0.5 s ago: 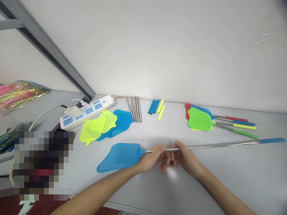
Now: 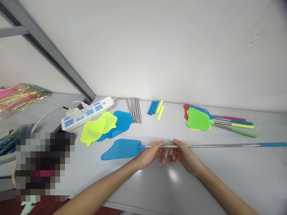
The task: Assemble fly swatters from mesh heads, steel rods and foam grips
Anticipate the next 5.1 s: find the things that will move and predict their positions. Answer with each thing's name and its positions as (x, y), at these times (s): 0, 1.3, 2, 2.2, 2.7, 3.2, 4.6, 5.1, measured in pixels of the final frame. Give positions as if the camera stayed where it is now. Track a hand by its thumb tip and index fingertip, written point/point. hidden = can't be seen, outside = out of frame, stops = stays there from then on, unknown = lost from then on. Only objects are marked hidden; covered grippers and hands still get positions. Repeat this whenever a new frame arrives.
blue telescopic fly swatter: (170, 146) (175, 141) (176, 142) (176, 141) (193, 129) (194, 136) (192, 145) (191, 143)
left hand: (164, 140)/(167, 159) (150, 130)/(160, 146) (157, 136)/(162, 150) (157, 136)/(161, 150) (132, 121)/(153, 122) (155, 133)/(159, 134) (160, 139)/(163, 141) (160, 138)/(164, 139)
right hand: (175, 140)/(172, 154) (180, 135)/(177, 145) (186, 132)/(182, 148) (185, 131)/(184, 146) (204, 123)/(204, 136) (205, 123)/(202, 133) (198, 132)/(198, 146) (195, 131)/(196, 144)

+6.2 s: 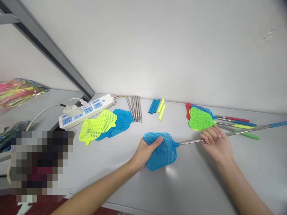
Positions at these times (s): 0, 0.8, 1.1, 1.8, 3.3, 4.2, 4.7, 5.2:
blue telescopic fly swatter: (196, 141) (190, 144) (190, 145) (188, 147) (190, 134) (180, 137) (178, 139) (181, 145)
left hand: (161, 138)/(164, 138) (161, 140)/(162, 141) (161, 140)/(162, 142) (163, 141)/(163, 143) (153, 128)/(154, 130) (156, 133)/(158, 127) (162, 142)/(160, 144) (164, 148)/(161, 154)
right hand: (214, 127)/(220, 137) (204, 131)/(208, 141) (205, 133)/(209, 144) (201, 133)/(204, 144) (215, 127)/(221, 131) (205, 130)/(207, 136) (203, 130)/(205, 137) (205, 133)/(208, 144)

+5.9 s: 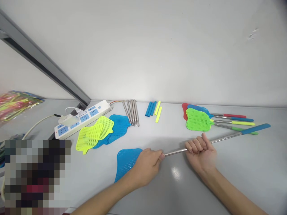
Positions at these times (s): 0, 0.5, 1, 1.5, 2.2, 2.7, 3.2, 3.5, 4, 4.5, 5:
blue telescopic fly swatter: (180, 151) (178, 152) (178, 148) (180, 147) (186, 149) (186, 150) (182, 150) (181, 150) (180, 150) (179, 151) (178, 152)
left hand: (163, 154)/(158, 165) (165, 155)/(160, 165) (166, 154)/(161, 162) (167, 157)/(159, 165) (167, 159)/(163, 167) (166, 158)/(161, 168) (164, 157)/(159, 167) stops
right hand: (203, 135)/(205, 150) (196, 138)/(199, 153) (195, 133)/(199, 144) (204, 128)/(208, 133) (215, 126)/(222, 137) (219, 126)/(221, 141) (211, 129)/(215, 142) (210, 130)/(213, 143) (207, 132)/(210, 144) (206, 132)/(209, 146) (201, 134)/(204, 149)

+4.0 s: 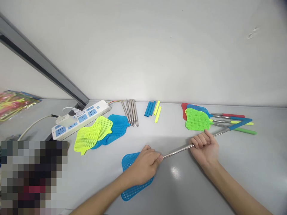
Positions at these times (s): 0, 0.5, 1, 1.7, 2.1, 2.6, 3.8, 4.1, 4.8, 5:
blue telescopic fly swatter: (179, 150) (179, 151) (177, 152) (179, 149) (179, 147) (179, 145) (174, 145) (170, 143) (170, 143) (173, 149)
left hand: (162, 156)/(156, 167) (162, 156)/(155, 166) (162, 157)/(156, 169) (164, 157)/(160, 168) (167, 158)/(161, 163) (163, 154)/(163, 157) (162, 150)/(157, 155) (159, 147)/(154, 152) (157, 146)/(153, 151) (161, 152)/(157, 155)
right hand: (206, 131)/(209, 144) (205, 132)/(208, 145) (201, 134)/(203, 149) (201, 129)/(206, 140) (210, 125)/(213, 132) (209, 128)/(213, 137) (200, 131)/(204, 139) (196, 131)/(200, 138) (194, 132)/(198, 141) (199, 134)/(202, 147)

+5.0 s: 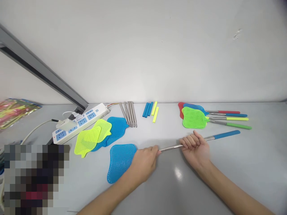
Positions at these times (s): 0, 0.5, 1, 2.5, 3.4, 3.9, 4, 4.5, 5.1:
blue telescopic fly swatter: (170, 148) (168, 150) (168, 153) (175, 148) (174, 154) (174, 152) stops
left hand: (159, 151)/(156, 155) (158, 152)/(155, 157) (159, 155)/(157, 159) (160, 155)/(157, 162) (163, 158)/(159, 167) (165, 158)/(161, 165) (165, 158)/(163, 164) (165, 156)/(162, 162) (165, 157)/(160, 160)
right hand: (195, 132)/(198, 145) (193, 135)/(196, 149) (189, 138)/(193, 152) (198, 130)/(204, 141) (193, 137)/(196, 151) (190, 134)/(195, 147) (190, 134)/(195, 147) (188, 134)/(191, 144) (182, 136)/(186, 149)

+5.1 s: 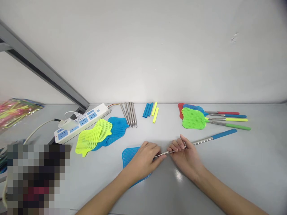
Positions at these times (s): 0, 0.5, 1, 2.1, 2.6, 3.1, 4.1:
blue telescopic fly swatter: (174, 151) (184, 139) (183, 144) (183, 144) (184, 138) (183, 140) (179, 145)
left hand: (165, 156)/(160, 159) (150, 136)/(150, 130) (157, 143)/(159, 141) (159, 144)/(161, 141) (152, 138)/(155, 135) (153, 139)/(155, 137) (153, 140)/(154, 140)
right hand: (182, 136)/(185, 149) (198, 129)/(203, 140) (198, 132)/(202, 144) (196, 131)/(200, 143) (217, 123)/(222, 132) (216, 127)/(219, 138) (199, 135)/(203, 147)

